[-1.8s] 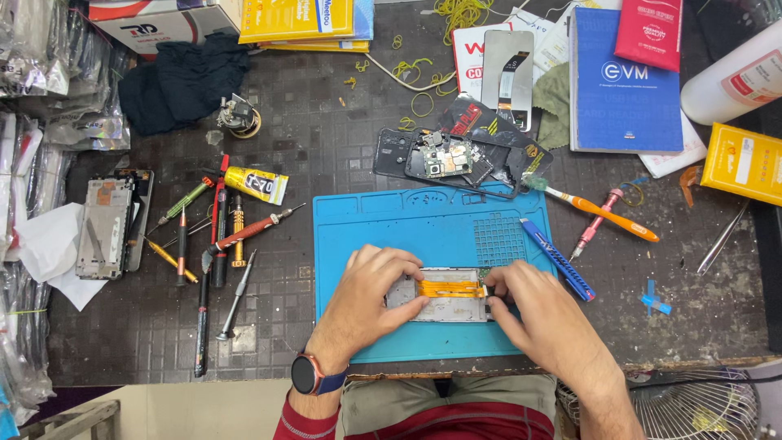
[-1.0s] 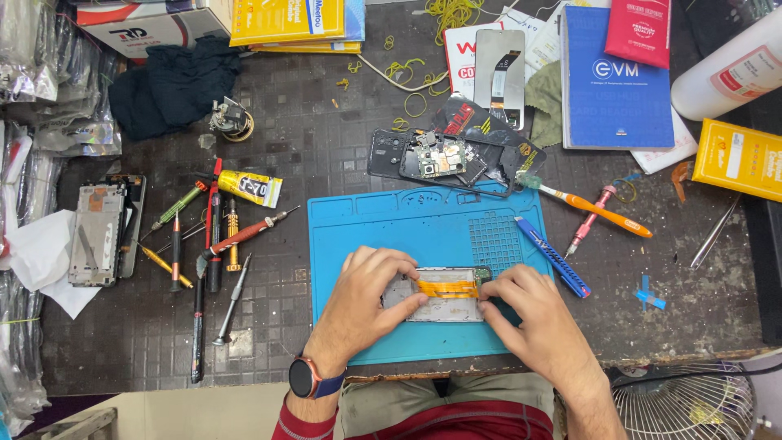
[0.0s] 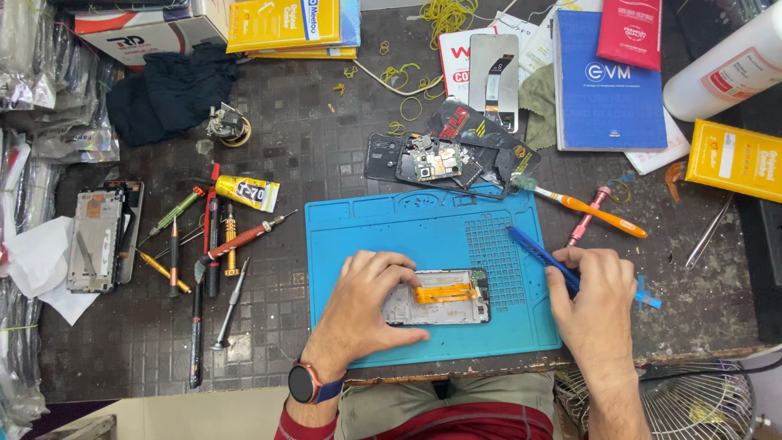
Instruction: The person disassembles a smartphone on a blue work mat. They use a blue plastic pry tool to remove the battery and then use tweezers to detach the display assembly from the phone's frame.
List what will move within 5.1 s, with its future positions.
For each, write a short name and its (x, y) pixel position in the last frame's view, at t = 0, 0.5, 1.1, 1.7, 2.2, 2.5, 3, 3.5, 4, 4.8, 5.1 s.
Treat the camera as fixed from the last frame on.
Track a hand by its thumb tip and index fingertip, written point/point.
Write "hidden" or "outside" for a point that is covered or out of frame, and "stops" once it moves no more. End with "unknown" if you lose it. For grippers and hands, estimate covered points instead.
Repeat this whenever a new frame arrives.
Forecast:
blue utility knife: (546, 259) (547, 279) (585, 287) (564, 342) (508, 368) (507, 369) (502, 367) (498, 364) (487, 340) (536, 280) (530, 275)
small green circuit board: (479, 277) (474, 273) (471, 272) (470, 270) (469, 269) (469, 270) (470, 270) (469, 269) (500, 266) stops
right hand: (551, 274)/(561, 256) (548, 286)/(558, 270) (575, 291)/(590, 279) (539, 332)/(570, 328) (487, 360)/(514, 368) (485, 361)/(509, 372) (481, 367)/(502, 373) (481, 367)/(494, 371) (485, 371)/(497, 381) (517, 286)/(506, 246) (511, 281)/(513, 264)

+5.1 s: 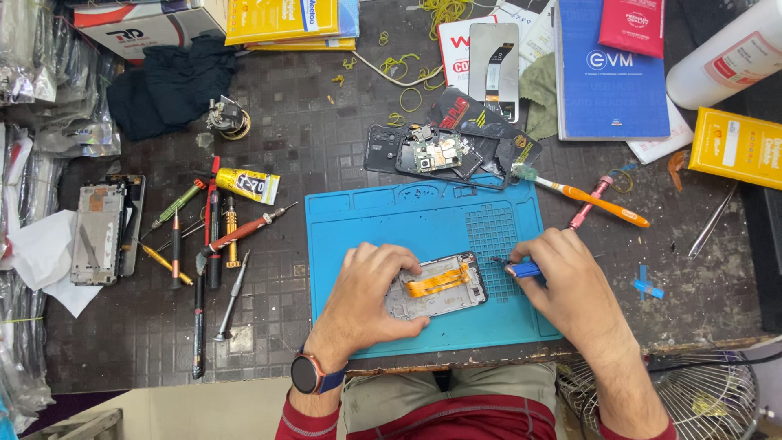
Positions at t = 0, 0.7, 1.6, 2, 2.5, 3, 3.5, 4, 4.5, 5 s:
blue utility knife: (532, 268) (384, 183) (502, 286) (513, 277) (472, 269) (464, 272) (466, 286) (484, 270) (482, 276) (477, 275)
small green circuit board: (503, 260) (366, 196) stops
left hand: (420, 321)/(412, 273) (422, 324)/(412, 275) (424, 307)/(412, 274) (418, 285)/(410, 277) (416, 289)/(407, 276) (416, 289)/(405, 276) (416, 290)/(406, 277) (417, 288)/(408, 276) (413, 280)/(406, 271) (412, 279)/(405, 271)
right hand: (513, 274)/(516, 257) (377, 194)/(387, 182) (491, 290)/(492, 263) (497, 278)/(498, 253) (469, 273)/(465, 254) (477, 270)/(469, 261) (480, 274)/(470, 260) (489, 274)/(476, 250) (472, 288)/(477, 266) (476, 288)/(479, 263)

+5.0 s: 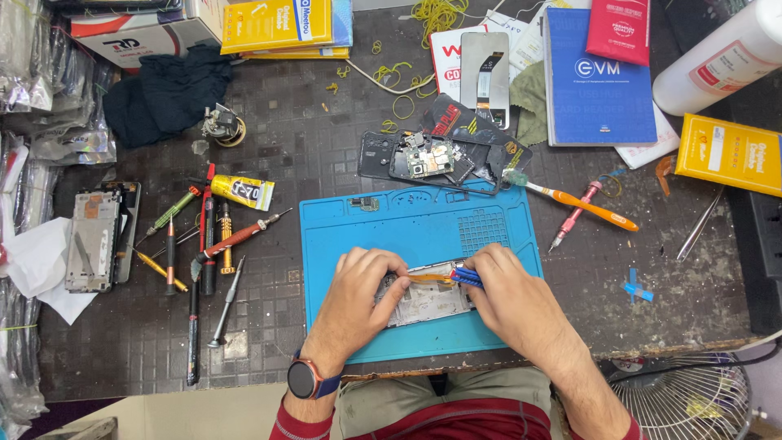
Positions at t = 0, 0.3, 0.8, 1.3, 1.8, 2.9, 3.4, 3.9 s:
blue utility knife: (470, 279) (473, 281) (501, 251) (450, 187) (501, 222) (489, 275) (474, 261) (483, 251)
left hand: (406, 282)/(399, 275) (408, 285)/(400, 276) (406, 287)/(399, 279) (408, 292)/(399, 280) (409, 291)/(399, 279) (412, 306)/(397, 293) (407, 300)/(403, 280) (410, 303)/(405, 286)
right hand: (469, 291)/(472, 267) (472, 294)/(475, 267) (497, 263)/(505, 245) (442, 197)/(453, 183) (496, 232)/(505, 214) (475, 280)/(476, 258) (466, 268)/(465, 247) (462, 254)/(478, 250)

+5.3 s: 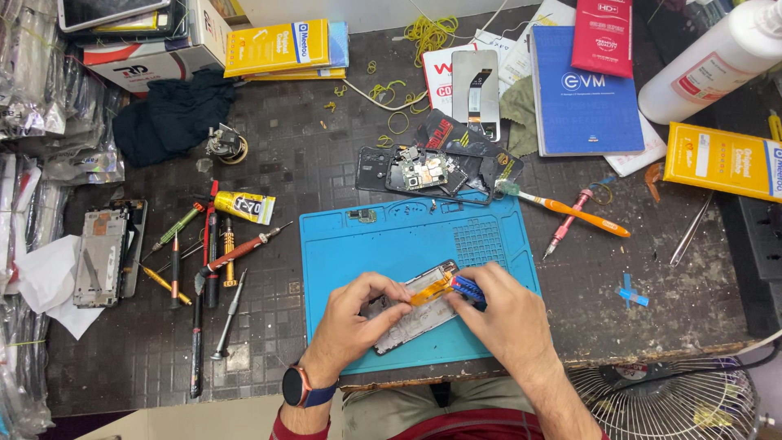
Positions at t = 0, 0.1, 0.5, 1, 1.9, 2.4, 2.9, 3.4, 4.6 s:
blue utility knife: (469, 290) (467, 288) (460, 278) stops
orange flex cable: (430, 291) (429, 291) (427, 278) (417, 272) (424, 260) stops
left hand: (406, 308)/(396, 298) (404, 310)/(394, 298) (421, 335)/(401, 293) (427, 342)/(413, 282) stops
right hand: (449, 297)/(461, 276) (450, 295)/(458, 272) (452, 288)/(454, 269) (456, 290)/(459, 269) (463, 280)/(462, 263) stops

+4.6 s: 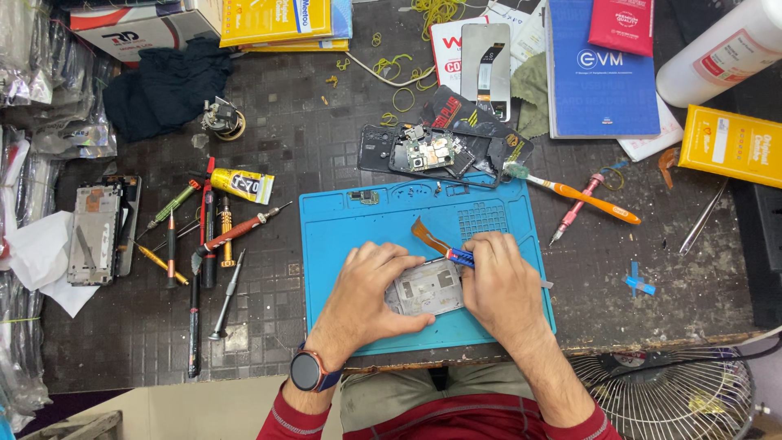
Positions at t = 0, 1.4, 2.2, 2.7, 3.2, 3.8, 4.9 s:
orange flex cable: (431, 241) (446, 236) (447, 232) (448, 232) (447, 231) (449, 232) (454, 232)

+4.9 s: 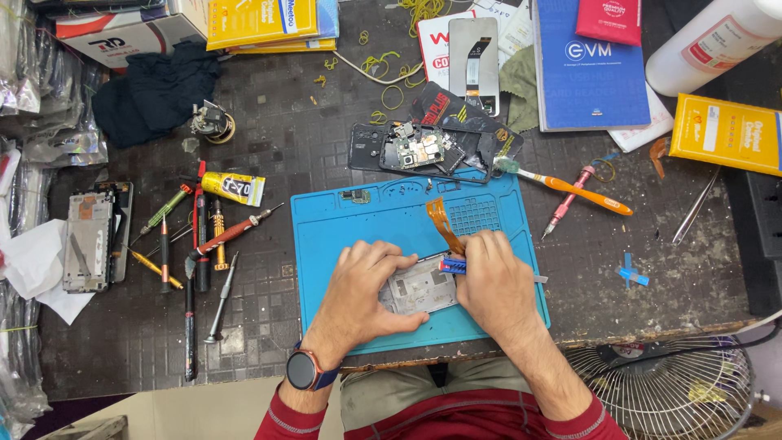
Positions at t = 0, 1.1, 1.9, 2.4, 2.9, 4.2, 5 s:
blue utility knife: (459, 266) (468, 258) (470, 256) (471, 257) (467, 272) (581, 265) (602, 260)
orange flex cable: (446, 229) (453, 224) (450, 225) (450, 227) (447, 234) (552, 218) (576, 201)
right hand: (466, 270)/(465, 243) (468, 265)/(473, 248) (469, 262)/(475, 250) (468, 260)/(472, 253) (474, 272)/(468, 248) (546, 246)/(538, 240) (557, 243)/(565, 234)

